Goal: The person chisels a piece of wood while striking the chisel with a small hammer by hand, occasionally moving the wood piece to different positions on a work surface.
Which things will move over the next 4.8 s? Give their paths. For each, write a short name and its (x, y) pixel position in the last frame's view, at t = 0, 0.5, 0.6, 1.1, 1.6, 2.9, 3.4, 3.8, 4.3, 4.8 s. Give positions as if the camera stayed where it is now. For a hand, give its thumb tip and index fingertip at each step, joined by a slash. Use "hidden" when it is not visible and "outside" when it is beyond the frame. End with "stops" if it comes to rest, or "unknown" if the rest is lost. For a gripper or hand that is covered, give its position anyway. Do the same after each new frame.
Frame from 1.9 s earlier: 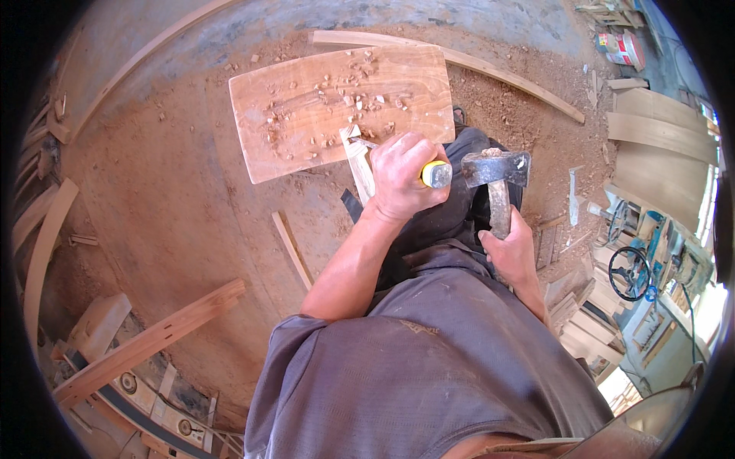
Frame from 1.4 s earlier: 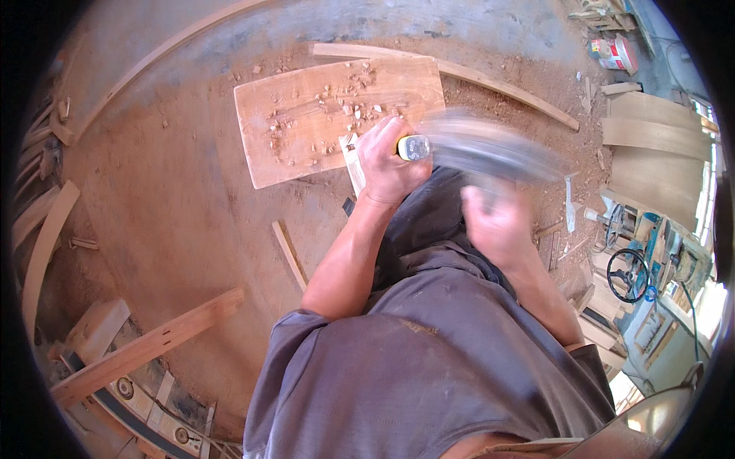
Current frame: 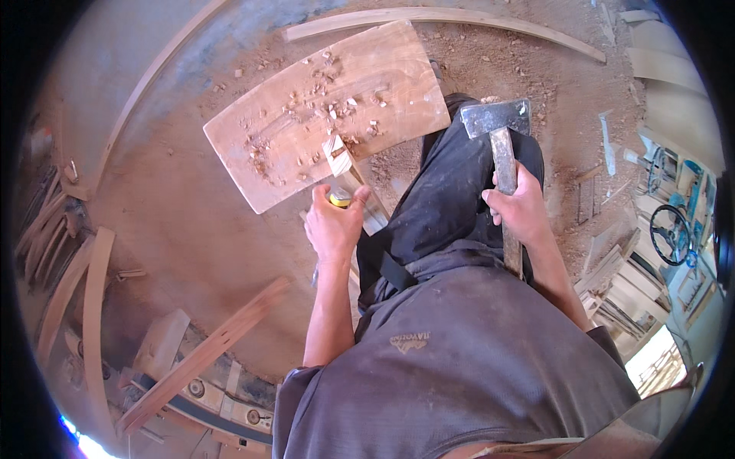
chisel with yellow and black handle: (339, 200) (377, 199) (374, 204) (324, 222) (326, 204) (402, 160) (394, 156) (306, 223) (393, 211) (392, 173)
small hatchet-style hammer with wooden handle: (502, 143) (521, 111) (538, 108) (526, 114) (523, 151) (620, 204) (534, 181) (496, 179) (535, 177) (568, 186)
pale wood piece with angled, notched end: (354, 184) (381, 179) (381, 184) (343, 203) (359, 181) (323, 198) stops
left hand: (365, 190)/(332, 197) (391, 191)/(367, 197) (393, 192)/(369, 195) (352, 219)/(341, 222) (347, 191)/(330, 188) (416, 152)/(401, 158) (412, 152)/(393, 152) (315, 191)/(308, 205) (401, 188)/(387, 202) (403, 165)/(382, 172)
right hand: (486, 191)/(494, 179) (516, 144)/(516, 137) (531, 138)/(533, 132) (519, 140)/(521, 134) (504, 179)/(511, 168) (514, 218)/(534, 213) (482, 216)/(498, 200) (480, 233)/(493, 214) (497, 234)/(513, 220) (498, 235)/(519, 223)

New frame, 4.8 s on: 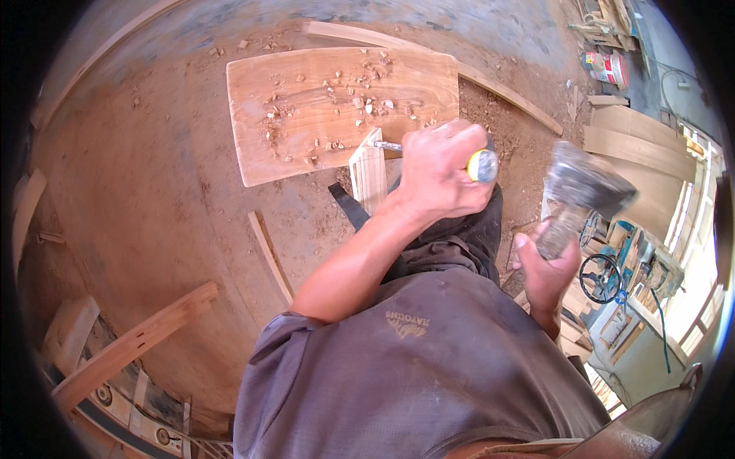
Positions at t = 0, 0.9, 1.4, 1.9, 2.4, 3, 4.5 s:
chisel with yellow and black handle: (473, 164) (465, 159) (431, 162) (385, 156) (430, 169) (430, 156) (410, 174)
small hatchet-style hammer with wooden handle: (578, 201) (568, 195) (505, 195) (540, 209) (535, 204) (540, 201) (509, 197)
left hand: (480, 161)/(470, 160) (472, 159)/(469, 147) (447, 156)/(442, 155) (450, 178)/(449, 172) (485, 208)/(483, 201) (500, 177)/(492, 165) (440, 168)/(434, 168)
right hand: (521, 235)/(538, 227) (513, 223)/(531, 196) (493, 237)/(503, 223) (509, 244)/(518, 238) (504, 244)/(514, 234) (513, 232)/(527, 221) (497, 237)/(507, 223)

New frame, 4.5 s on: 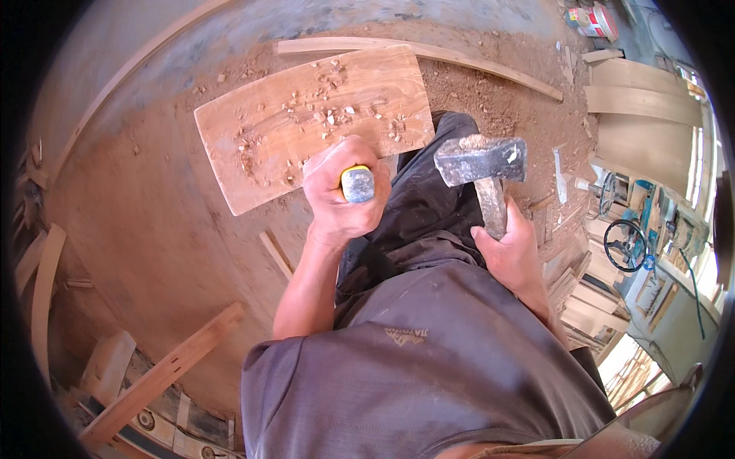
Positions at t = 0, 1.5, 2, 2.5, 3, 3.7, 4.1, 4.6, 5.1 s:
chisel with yellow and black handle: (356, 181) (284, 143) (275, 149) (267, 154) (261, 159) (286, 167) (309, 163) (304, 191) (313, 182)
small hatchet-style hammer with wooden handle: (486, 179) (477, 184) (357, 172) (374, 156) (401, 160) (431, 179) (431, 183) (428, 186) (346, 237)
left hand: (387, 168)/(378, 170) (309, 130)/(311, 132) (364, 158)/(348, 135) (362, 146)/(357, 135) (231, 149)/(226, 139) (262, 143)/(252, 158) (296, 145)/(278, 149) (331, 162)/(314, 165) (335, 156)/(323, 166)
right hand: (478, 225)/(490, 207) (475, 233)/(482, 211) (443, 190)/(443, 165) (447, 200)/(450, 171) (436, 209)/(440, 186) (447, 228)/(451, 208) (447, 232)/(450, 208) (443, 232)/(455, 213) (419, 241)/(425, 233)

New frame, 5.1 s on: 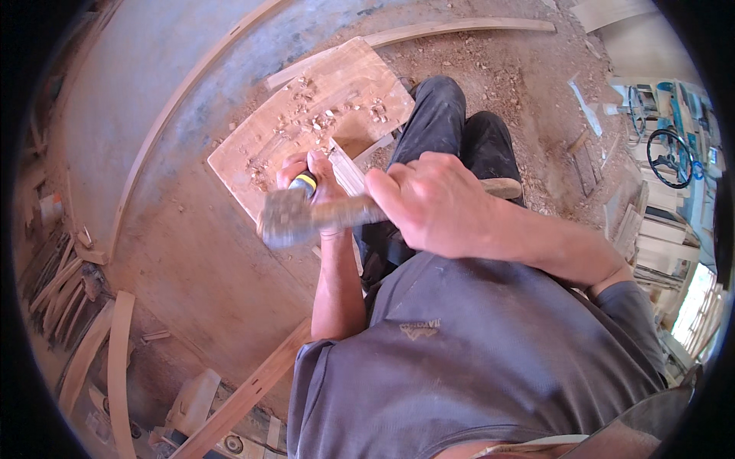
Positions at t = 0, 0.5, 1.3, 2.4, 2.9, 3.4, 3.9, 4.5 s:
chisel with yellow and black handle: (304, 182) (264, 194) (369, 124) (381, 118) (371, 116) (378, 110) (375, 117) (374, 118)
small hatchet-style hammer with wooden handle: (322, 215) (444, 145) (466, 123) (460, 88) (451, 110) (443, 87) (433, 81) (426, 96)
left hand: (316, 155)/(309, 167) (253, 201)/(233, 188) (375, 113)/(361, 116) (394, 109)/(371, 115) (395, 99)/(367, 104) (389, 103)/(370, 102) (386, 109)/(367, 108) (387, 110)/(371, 92)
right hand: (396, 202)/(393, 192) (465, 196)/(471, 169) (473, 183)/(473, 164) (455, 156)/(459, 129) (456, 160)/(461, 132) (457, 148)/(463, 121) (446, 148)/(462, 121) (439, 151)/(444, 117)

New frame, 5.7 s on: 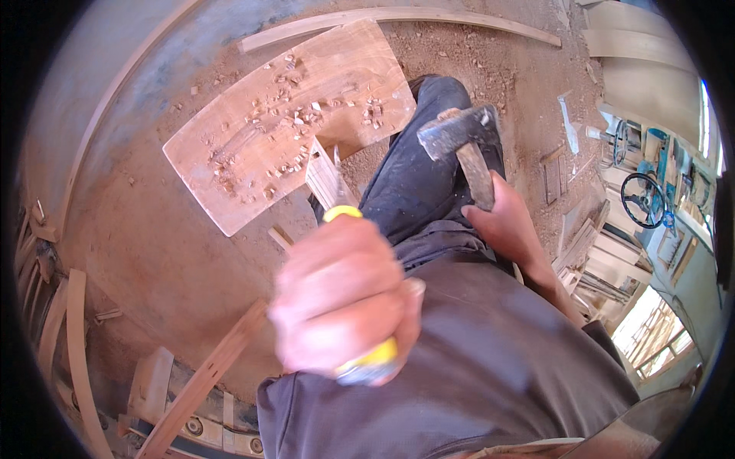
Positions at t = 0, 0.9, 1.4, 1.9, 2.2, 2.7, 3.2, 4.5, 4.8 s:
chisel with yellow and black handle: (342, 218) (271, 183) (286, 179) (300, 176) (274, 195) (239, 233) (261, 189) (254, 190) (287, 166)
small hatchet-style hammer with wooden handle: (466, 149) (454, 158) (330, 174) (342, 176) (334, 174) (450, 163) (442, 163) (423, 146) (463, 100)
left hand: (376, 263)/(363, 281) (252, 160)/(244, 168) (325, 138)/(318, 135) (333, 151)/(328, 141) (298, 158)/(298, 164) (235, 236)/(219, 213) (240, 172)/(235, 166) (256, 170)/(255, 172) (322, 154)/(314, 151)
right hand: (470, 206)/(479, 184) (462, 219)/(471, 190) (433, 196)/(428, 172) (430, 207)/(429, 178) (424, 201)/(419, 172) (463, 218)/(468, 198) (460, 218)/(465, 196) (451, 212)/(458, 179) (447, 209)/(458, 160)

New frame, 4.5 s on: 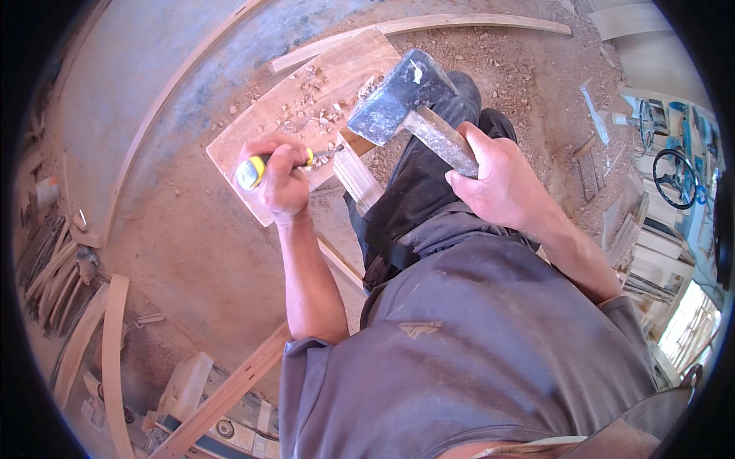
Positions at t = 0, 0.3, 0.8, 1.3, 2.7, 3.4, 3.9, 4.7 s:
chisel with yellow and black handle: (281, 165) (309, 147) (290, 162) (271, 177) (381, 172) (379, 146) (328, 204) (378, 156)
small hatchet-style hammer with wooden handle: (419, 117) (414, 55) (328, 141) (461, 145) (543, 157) (459, 117) (458, 150) (524, 133)
left hand: (283, 149)/(282, 151) (337, 135)/(331, 133) (334, 133)/(325, 122) (248, 166)/(237, 176) (392, 144)/(378, 150) (389, 135)/(376, 136) (343, 178)/(333, 181) (385, 132)/(369, 140)
right hand: (455, 173)/(455, 142) (426, 144)/(424, 100) (416, 157)/(409, 130) (482, 196)/(486, 169) (486, 191)/(493, 167) (465, 169)/(472, 146) (466, 197)/(474, 172) (492, 190)/(502, 168)

